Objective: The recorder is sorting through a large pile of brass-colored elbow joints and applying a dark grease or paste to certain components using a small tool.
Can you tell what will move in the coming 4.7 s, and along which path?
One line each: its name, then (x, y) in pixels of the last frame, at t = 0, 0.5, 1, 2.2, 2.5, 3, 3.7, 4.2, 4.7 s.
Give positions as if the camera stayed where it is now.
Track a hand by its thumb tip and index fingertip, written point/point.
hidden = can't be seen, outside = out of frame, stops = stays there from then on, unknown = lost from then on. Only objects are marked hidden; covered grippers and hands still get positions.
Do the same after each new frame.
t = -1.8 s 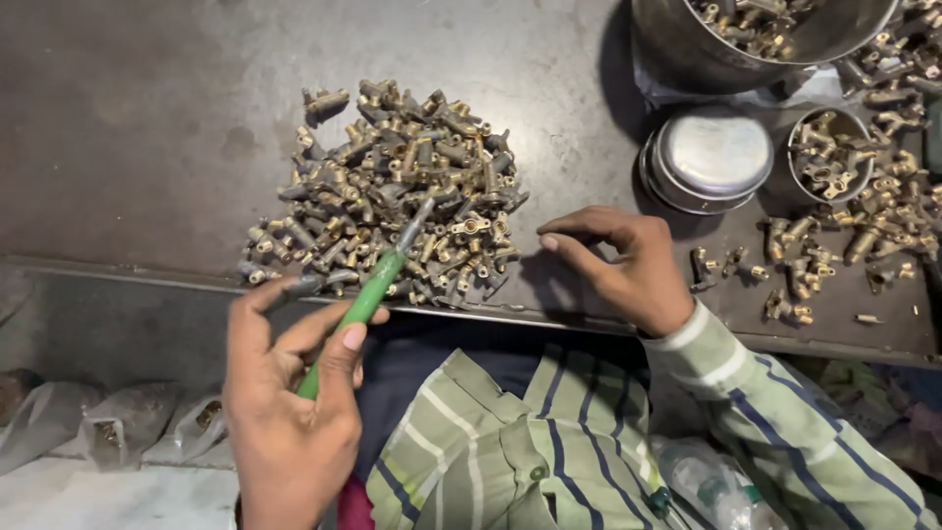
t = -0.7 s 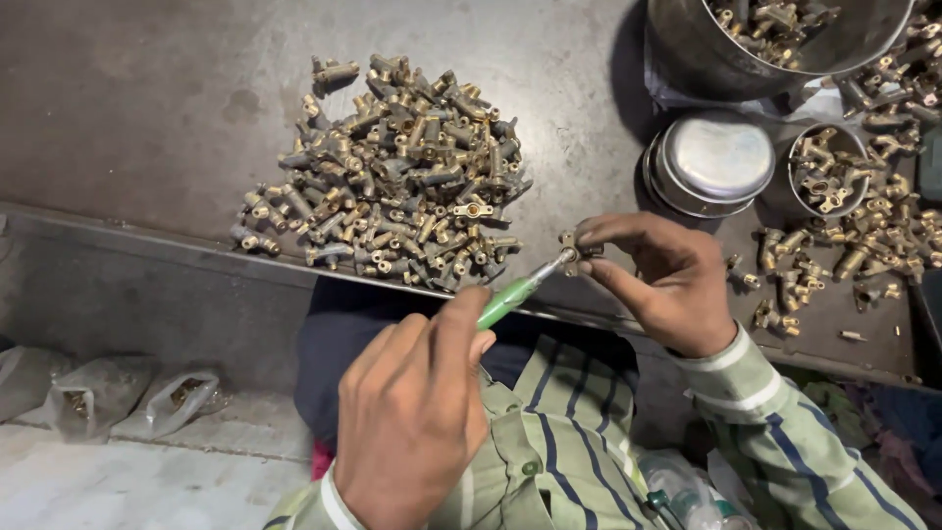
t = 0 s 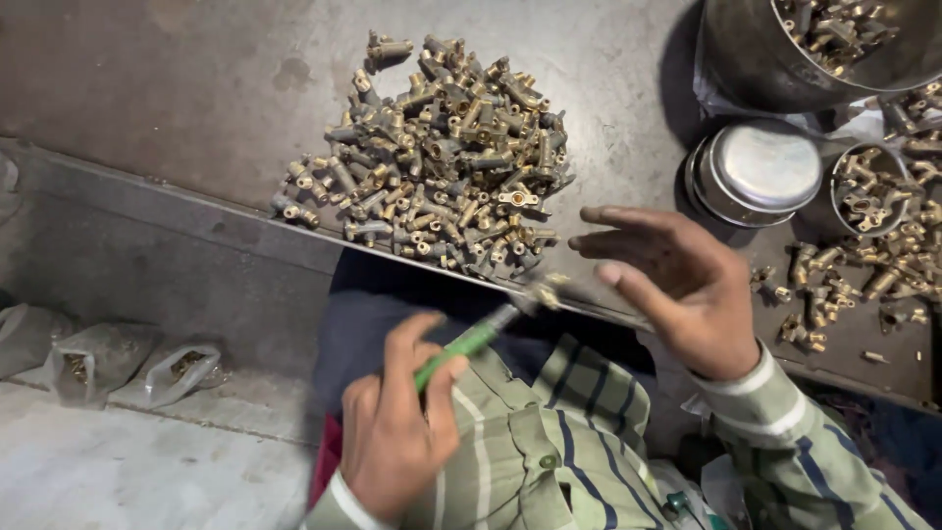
green-handled tool: (464, 346) (548, 318) (682, 350) (598, 268) (543, 275) (557, 280) (562, 295) (573, 285) (549, 290)
brass elbow joint: (543, 291) (687, 242) hidden (674, 265) (677, 226) (652, 236) (657, 237) (658, 239) (665, 229)
left hand: (451, 360)/(427, 315) (529, 327)/(504, 270) (557, 342)/(541, 231) (598, 330)/(540, 243) (509, 296)/(499, 255) (514, 298)/(517, 243) (525, 310)/(520, 277) (544, 305)/(543, 250) (525, 297)/(513, 243)
right hand: (607, 274)/(605, 215) (714, 207)/(674, 191) (660, 296)/(634, 250) (627, 237)/(603, 221) (711, 210)/(673, 193) (693, 233)/(657, 203) (672, 244)/(655, 226) (687, 236)/(672, 221) (704, 246)/(668, 206)

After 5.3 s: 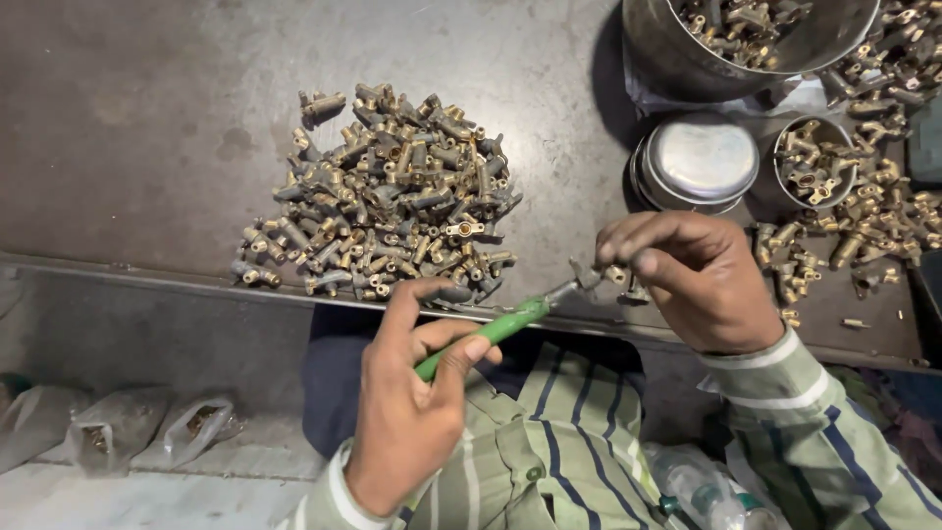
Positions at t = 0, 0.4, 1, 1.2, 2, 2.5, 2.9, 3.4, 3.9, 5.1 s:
green-handled tool: (493, 333) (478, 317) (501, 331) (498, 326) (529, 354) (503, 348) (667, 227) (405, 309) (480, 323) (491, 366)
brass elbow joint: (599, 275) (575, 264) (585, 255) (591, 254) (616, 263) (587, 274) (822, 33) hidden hidden hidden
brass elbow joint: hidden hidden hidden hidden hidden hidden hidden (476, 197) (569, 224) (558, 278)
left hand: (476, 341)/(458, 292) (454, 335)/(449, 298) (473, 345)/(464, 307) (494, 326)/(471, 295) (504, 348)/(504, 300) (488, 353)/(483, 301) (637, 291)/(612, 188) (404, 355)/(365, 287) (467, 345)/(436, 286) (477, 379)/(451, 318)
right hand: (642, 262)/(627, 259) (606, 255)/(585, 250) (612, 256)/(593, 235) (613, 254)/(596, 234) (634, 266)/(620, 247) (607, 268)/(588, 251) (619, 242)/(601, 233) (492, 226)/(493, 187) (593, 238)/(586, 229) (575, 256)/(558, 237)

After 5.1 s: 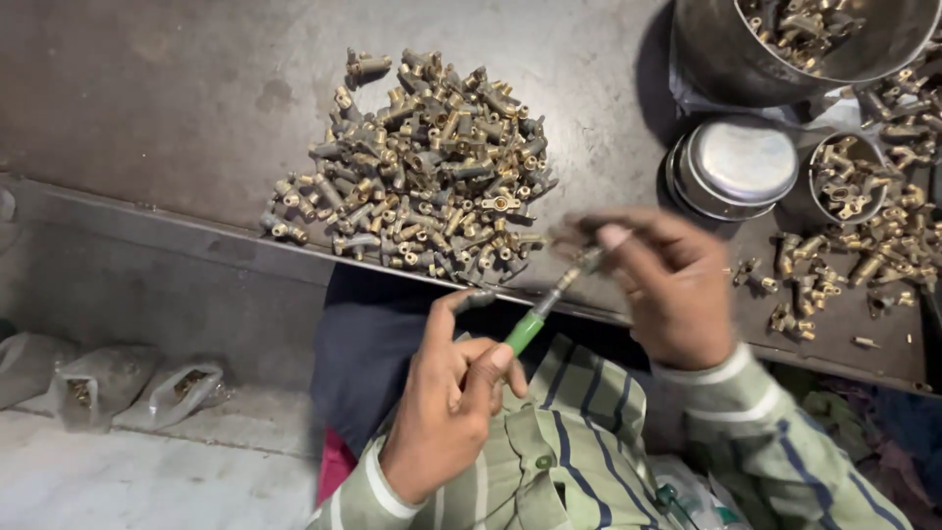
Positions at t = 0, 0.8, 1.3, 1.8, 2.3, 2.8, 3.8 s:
green-handled tool: (515, 340) (669, 373) (690, 386) (676, 372) (509, 285) (570, 277) (566, 275)
brass elbow joint: (592, 258) (695, 323) (673, 299) (650, 275) (628, 251) (663, 220) (636, 229)
left hand: (501, 351)/(478, 289) (531, 341)/(542, 216) (485, 314)/(578, 228) (436, 241)/(535, 185) (486, 297)/(459, 250) (552, 305)/(583, 279) (528, 292)/(537, 252)
right hand: (614, 236)/(595, 217) (644, 320)/(618, 273) (659, 319)/(619, 283) (652, 307)/(612, 271) (655, 231)/(614, 208) (706, 206)/(674, 197) (654, 231)/(636, 223)

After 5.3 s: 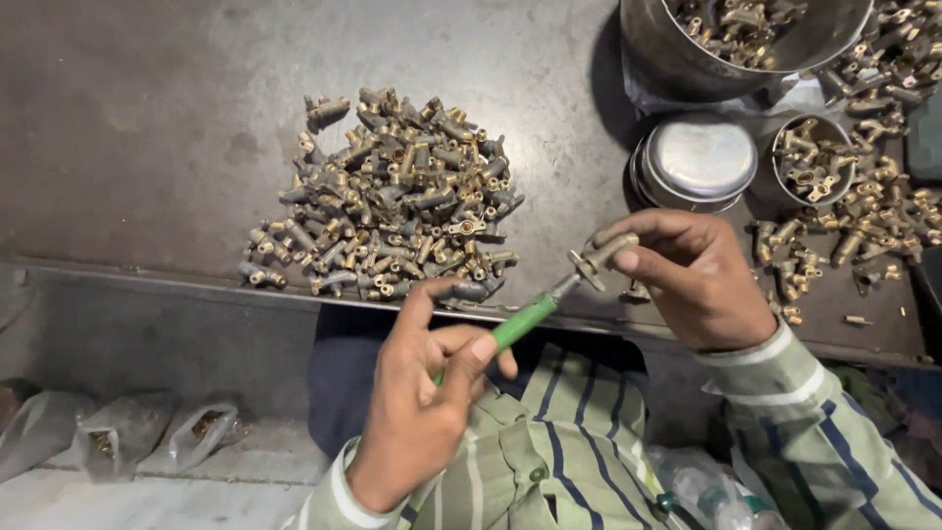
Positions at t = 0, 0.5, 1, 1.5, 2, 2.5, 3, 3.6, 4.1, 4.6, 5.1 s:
green-handled tool: (508, 333) (497, 319) (484, 330) (456, 314) (415, 327) (408, 330) (409, 315) (439, 353) (419, 378) (524, 352) (667, 395)
brass elbow joint: (602, 256) (593, 247) (586, 267) hidden hidden hidden hidden hidden hidden hidden hidden
brass elbow joint: hidden hidden hidden hidden hidden hidden (508, 154) (512, 275) (472, 314) (581, 354) (669, 331)
left hand: (478, 340)/(462, 282) (485, 351)/(467, 295) (442, 352)/(448, 305) (451, 325)/(414, 270) (410, 338)/(369, 294) (405, 340)/(363, 298) (403, 336)/(357, 288) (431, 393)/(444, 339) (408, 393)/(394, 358) (506, 356)/(482, 287) (502, 386)/(509, 275)
right hand: (623, 258)/(607, 241) (609, 264)/(583, 221) (604, 278)/(587, 256) (819, 67)/(818, 47) (514, 131)/(510, 118) (481, 117)/(484, 96) (530, 151)/(520, 132) (537, 274)/(525, 249) (553, 241)/(534, 221) (589, 293)/(552, 275) (614, 327)/(585, 290)

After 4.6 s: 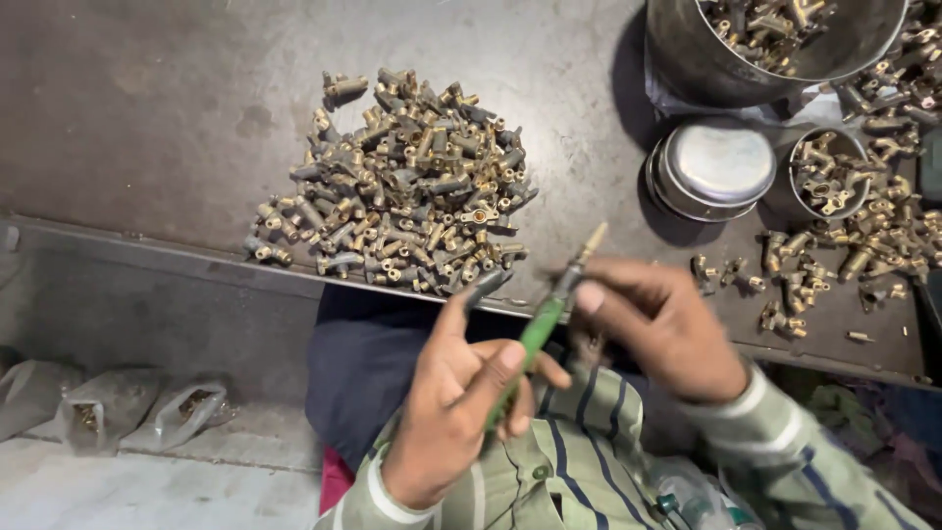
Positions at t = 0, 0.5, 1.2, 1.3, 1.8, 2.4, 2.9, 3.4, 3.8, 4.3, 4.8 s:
green-handled tool: (531, 342) (673, 393) (671, 390) (662, 383) (650, 376) (488, 288) (510, 302) (502, 311) (526, 309) (519, 302) (510, 307)
brass elbow joint: (589, 347) (679, 330) (678, 326) (671, 320) (635, 291) (593, 257) (615, 236) (622, 245) (611, 231) (612, 234) (619, 243)
left hand: (515, 344)/(491, 274) (508, 374)/(525, 260) (476, 346)/(572, 251) (483, 344)/(567, 258) (490, 331)/(535, 246) (477, 317)/(450, 269) (470, 328)/(476, 272) (466, 327)/(457, 269) (487, 328)/(478, 284) (501, 326)/(491, 277) (486, 326)/(475, 272)
right hand: (601, 286)/(564, 267) (624, 322)/(595, 284) (617, 315)/(586, 282) (615, 312)/(585, 279) (611, 298)/(570, 275) (603, 227)/(570, 211) (645, 235)/(609, 203) (640, 240)/(616, 206) (633, 233)/(614, 229) (635, 227)/(619, 224) (664, 215)/(618, 216)

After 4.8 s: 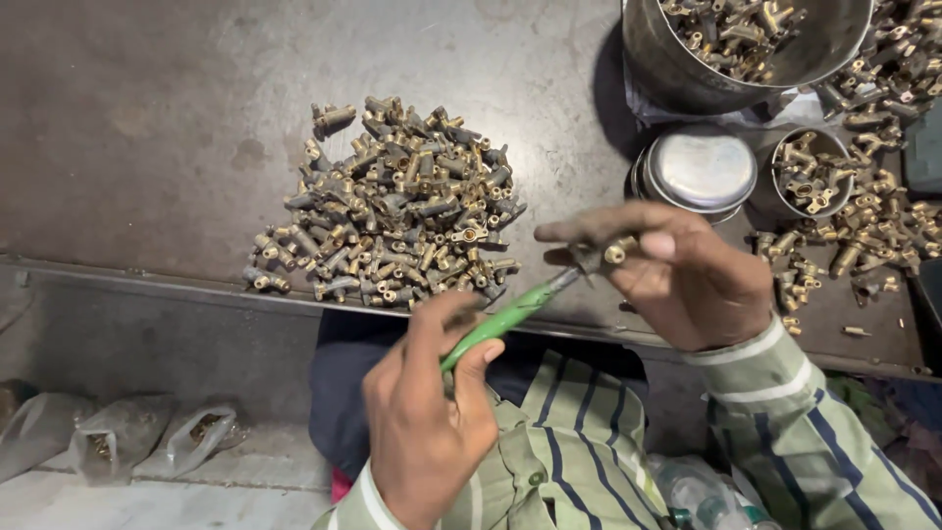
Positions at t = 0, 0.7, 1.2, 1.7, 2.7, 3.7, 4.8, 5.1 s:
green-handled tool: (500, 322) (498, 330) (471, 329) (435, 317) (483, 324) (534, 356) (666, 392) (658, 385)
brass elbow joint: (603, 255) (602, 247) (585, 262) hidden hidden hidden hidden hidden
left hand: (479, 341)/(464, 290) (487, 338)/(462, 278) (449, 347)/(432, 301) (425, 332)/(385, 281) (465, 354)/(445, 291) (520, 353)/(517, 293) (442, 330)/(541, 260) (432, 327)/(534, 246)
right hand: (645, 225)/(600, 228) (620, 253)/(595, 229) (601, 269)/(583, 253) (710, 85)/(701, 82) (557, 286)/(564, 266) (564, 333)/(529, 307) (617, 320)/(571, 288) (614, 306)/(558, 279)

